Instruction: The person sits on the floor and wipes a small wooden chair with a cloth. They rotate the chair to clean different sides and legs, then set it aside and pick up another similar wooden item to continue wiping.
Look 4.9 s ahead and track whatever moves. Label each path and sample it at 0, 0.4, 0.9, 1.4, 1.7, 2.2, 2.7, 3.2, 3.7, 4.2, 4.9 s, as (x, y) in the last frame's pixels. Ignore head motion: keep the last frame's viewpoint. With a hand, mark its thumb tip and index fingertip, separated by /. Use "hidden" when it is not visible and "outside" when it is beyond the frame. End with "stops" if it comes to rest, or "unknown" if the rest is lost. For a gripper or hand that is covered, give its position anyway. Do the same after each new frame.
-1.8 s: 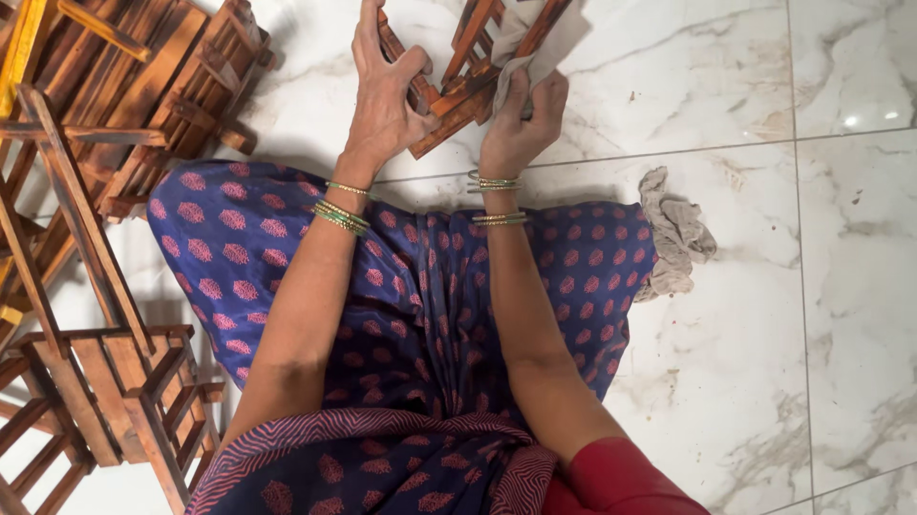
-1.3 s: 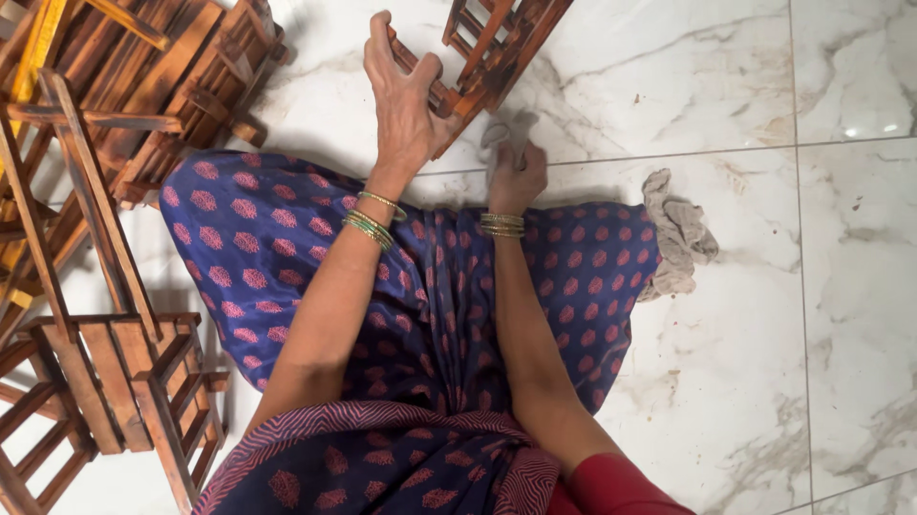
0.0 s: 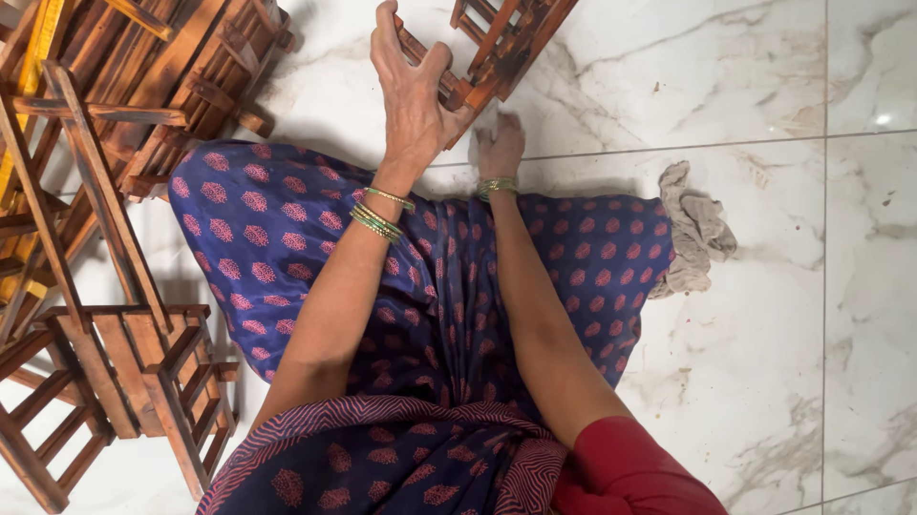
small wooden slatted chair: (499, 60) (506, 156) (518, 208) (548, 184) (560, 204) (579, 252) (580, 208) (579, 205) (562, 208) (564, 217) (593, 230)
grey cloth rag: (487, 126) (495, 191) (504, 264) (562, 204) (559, 222) (528, 287) (516, 252) (636, 218) (639, 184) (669, 199) (640, 278)
left hand: (482, 95)/(445, 75) (496, 173)/(455, 159) (495, 244)/(473, 211) (528, 229)/(507, 188) (545, 240)/(523, 203) (563, 283)/(540, 250) (554, 242)/(535, 211) (524, 227)/(528, 198) (507, 232)/(509, 208) (509, 241)/(514, 214) (549, 267)/(534, 248)
right hand: (479, 121)/(497, 108) (494, 181)/(520, 160) (505, 270)/(509, 248) (563, 225)/(568, 202) (554, 243)/(558, 216) (529, 305)/(517, 291) (509, 263)/(513, 253) (636, 222)/(643, 209) (648, 197)/(653, 165) (680, 219)/(692, 189) (659, 282)/(658, 263)

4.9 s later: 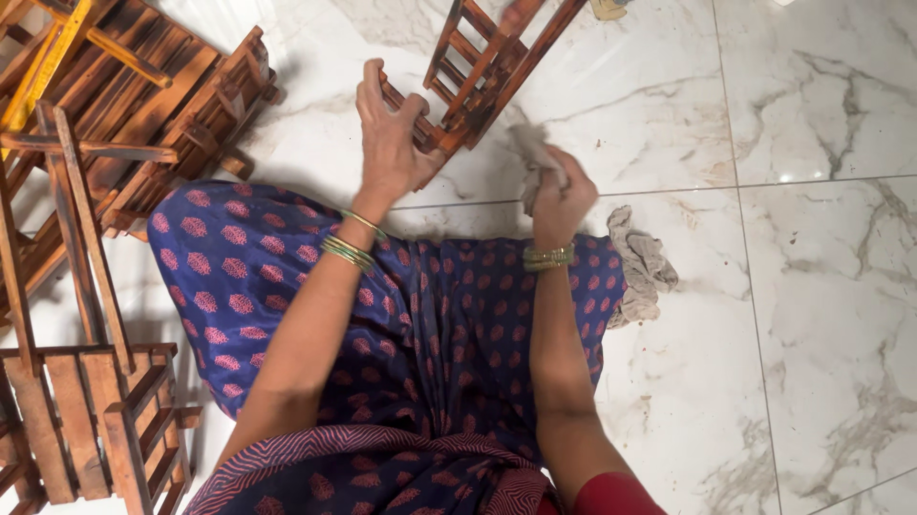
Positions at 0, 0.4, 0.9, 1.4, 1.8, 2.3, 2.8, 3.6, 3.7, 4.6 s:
small wooden slatted chair: (480, 97) (468, 61) (468, 72) (440, 69) (429, 74) (425, 70) (424, 80) (409, 86) (413, 91) (415, 70)
grey cloth rag: (534, 160) (500, 64) (442, 127) (463, 118) (417, 115) (497, 113) (483, 138) (485, 71) (489, 60) (463, 59)
left hand: (443, 148)/(423, 117) (437, 133)/(416, 101) (420, 124)/(410, 98) (409, 146)/(399, 126) (398, 154)/(394, 137) (410, 163)/(396, 153) (431, 182)/(415, 160) (339, 103)/(327, 76) (353, 123)/(339, 102) (391, 151)/(375, 142)
right hand: (552, 162)/(549, 141) (471, 94)/(477, 103) (439, 174)/(426, 132) (464, 147)/(481, 105) (441, 160)/(429, 118) (497, 141)/(500, 99) (499, 162)/(499, 130) (466, 83)/(475, 84) (473, 76)/(488, 71) (459, 92)/(468, 49)

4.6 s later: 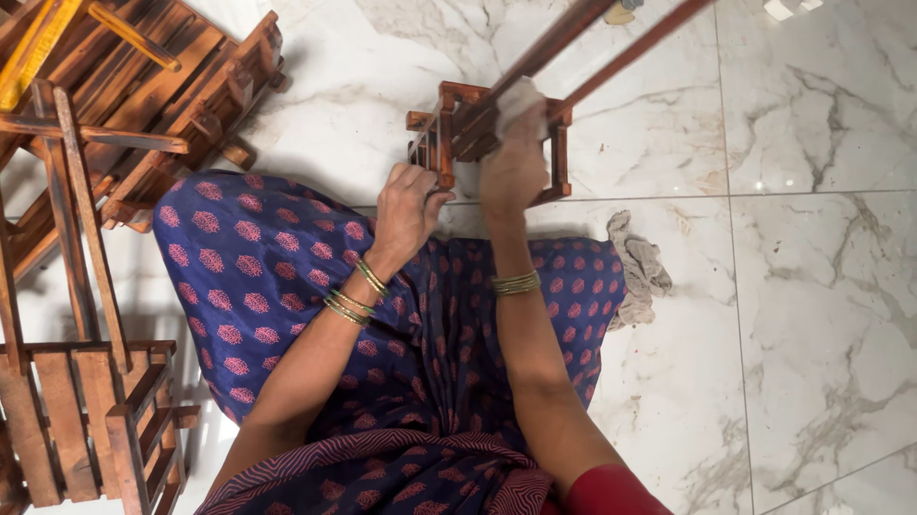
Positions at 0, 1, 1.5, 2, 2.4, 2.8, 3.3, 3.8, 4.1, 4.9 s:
small wooden slatted chair: (480, 122) (469, 115) (490, 118) (480, 115) (490, 126) (492, 123) (490, 143) (485, 148) (495, 158) (496, 176)
grey cloth rag: (519, 107) (540, 35) (602, 75) (494, 116) (464, 151) (490, 153) (461, 182) (503, 148) (472, 187) (540, 162)
left hand: (449, 195)/(436, 187) (423, 192)/(426, 181) (439, 199)/(431, 192) (438, 204)/(430, 192) (442, 216)/(430, 208) (450, 216)/(441, 205) (447, 228)/(436, 220) (449, 235)/(439, 230) (453, 243)/(444, 232) (458, 258)/(454, 246)
right hand: (511, 137)/(524, 98) (534, 12)/(522, 26) (593, 74)/(596, 70) (475, 122)/(499, 88) (423, 188)/(467, 150) (497, 180)/(506, 152) (435, 195)/(447, 176) (483, 165)/(502, 149) (453, 208)/(465, 187) (492, 180)/(525, 161)

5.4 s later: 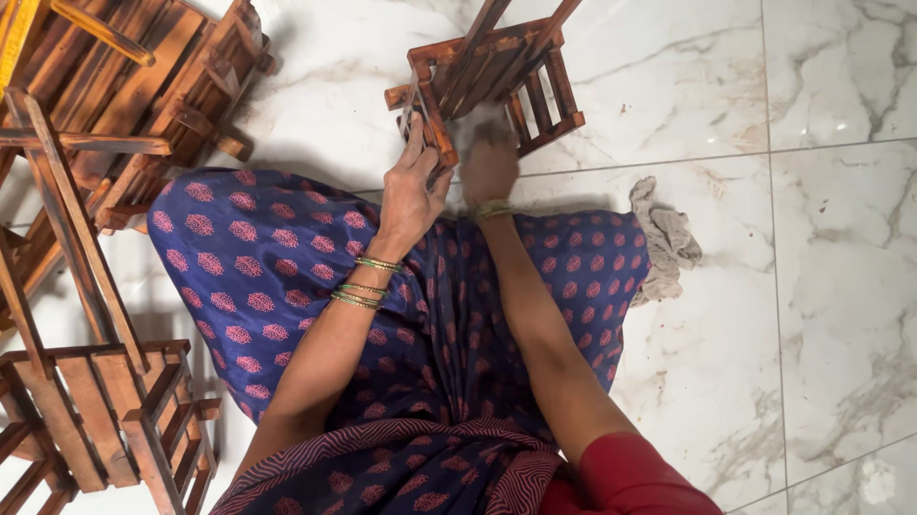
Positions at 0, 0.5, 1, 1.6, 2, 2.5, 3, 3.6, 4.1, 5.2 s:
small wooden slatted chair: (487, 74) (490, 77) (488, 83) (482, 93) (488, 88) (490, 96) (488, 104) (486, 103) (487, 108) (480, 117)
grey cloth rag: (487, 120) (504, 104) (478, 126) (512, 112) (471, 136) (462, 118) (533, 123) (475, 154) (547, 129) (560, 154)
left hand: (447, 171)/(434, 167) (456, 182)/(445, 175) (459, 185)/(447, 179) (456, 188)/(444, 182) (450, 195)/(443, 184) (451, 196)/(440, 187) (452, 195)/(442, 188) (441, 191)/(433, 183) (439, 179)/(427, 175) (451, 203)/(442, 199)
right hand: (472, 149)/(480, 125) (490, 124)/(506, 97) (488, 122)/(504, 96) (521, 133)/(522, 124) (437, 138)/(459, 115) (444, 138)/(459, 124) (529, 142)/(545, 122) (470, 168)/(474, 156) (576, 109)/(573, 78) (545, 153)/(576, 137)

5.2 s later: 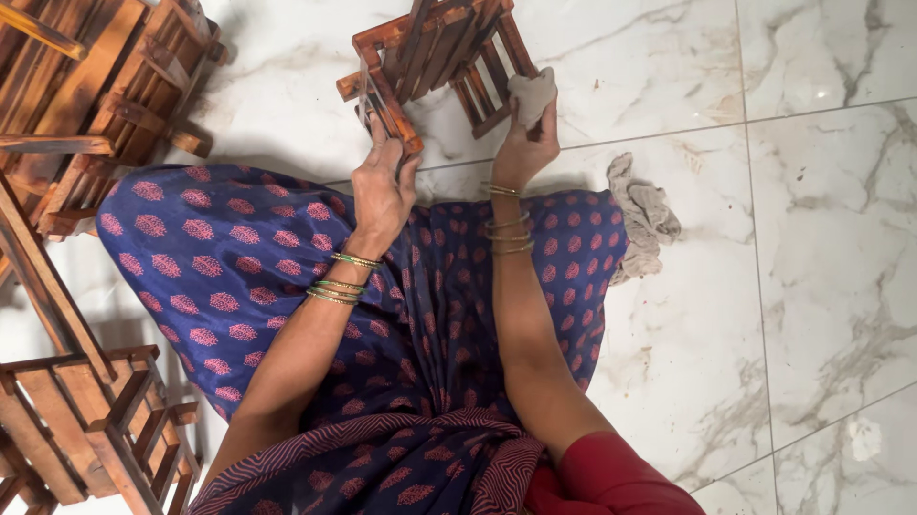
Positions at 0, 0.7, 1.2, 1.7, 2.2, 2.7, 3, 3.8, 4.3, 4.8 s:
small wooden slatted chair: (437, 54) (440, 60) (433, 61) (369, 72) (411, 64) (406, 60) (406, 65) (408, 75) (406, 72) (391, 73)
grey cloth rag: (532, 97) (535, 156) (466, 161) (494, 128) (502, 151) (500, 105) (487, 121) (469, 165) (435, 170) (463, 169)
left hand: (414, 158)/(403, 152) (435, 200)/(427, 158) (398, 117)/(373, 45) (400, 132)/(358, 65) (444, 125)/(423, 54) (427, 132)/(423, 64) (439, 137)/(428, 70) (448, 137)/(425, 70) (449, 128)/(421, 61) (458, 117)/(418, 54)
right hand: (515, 97)/(548, 76) (529, 144)/(540, 133) (452, 164)/(457, 158) (478, 107)/(482, 83) (502, 144)/(508, 129) (468, 125)/(465, 85) (478, 164)/(468, 128) (480, 162)/(489, 141) (418, 174)/(425, 151) (409, 139)/(410, 121)

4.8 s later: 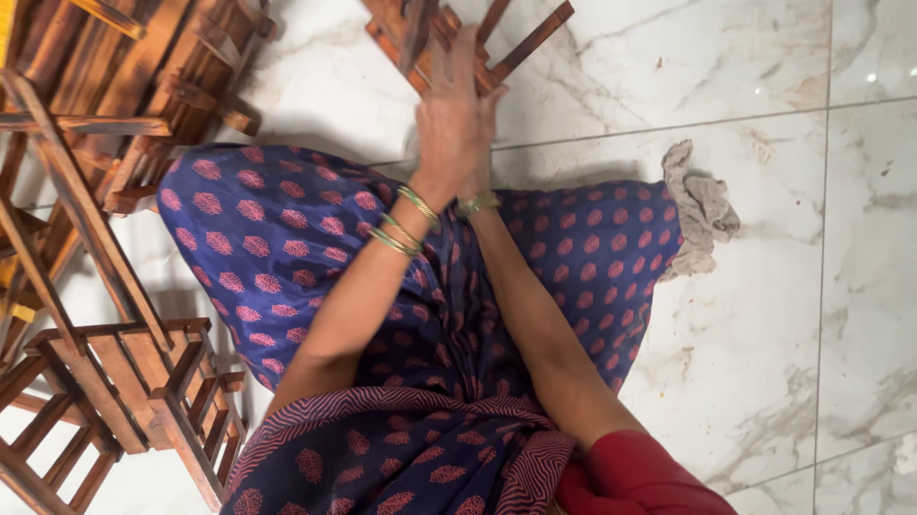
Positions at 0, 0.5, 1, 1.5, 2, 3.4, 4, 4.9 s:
small wooden slatted chair: (437, 40) (434, 39) (436, 26) (459, 44) (466, 41) (446, 39) (433, 33) outside
grey cloth rag: (505, 144) (538, 145) (490, 29) (519, 95) (552, 67) (472, 128) (474, 93) (459, 83)
left hand: (504, 89)/(466, 19) (420, 76)/(366, 28) (430, 70)/outside (390, 70)/(403, 12) (397, 67)/(404, 19) (404, 81)/(393, 21) (407, 83)/(398, 38) (411, 88)/(373, 8)
right hand: (451, 111)/(454, 91) (565, 142)/(573, 114) (484, 60)/(467, 22) (519, 105)/(523, 80) (575, 79)/(579, 33) (465, 126)/(475, 97) (464, 104)/(492, 86) (483, 99)/(475, 61)

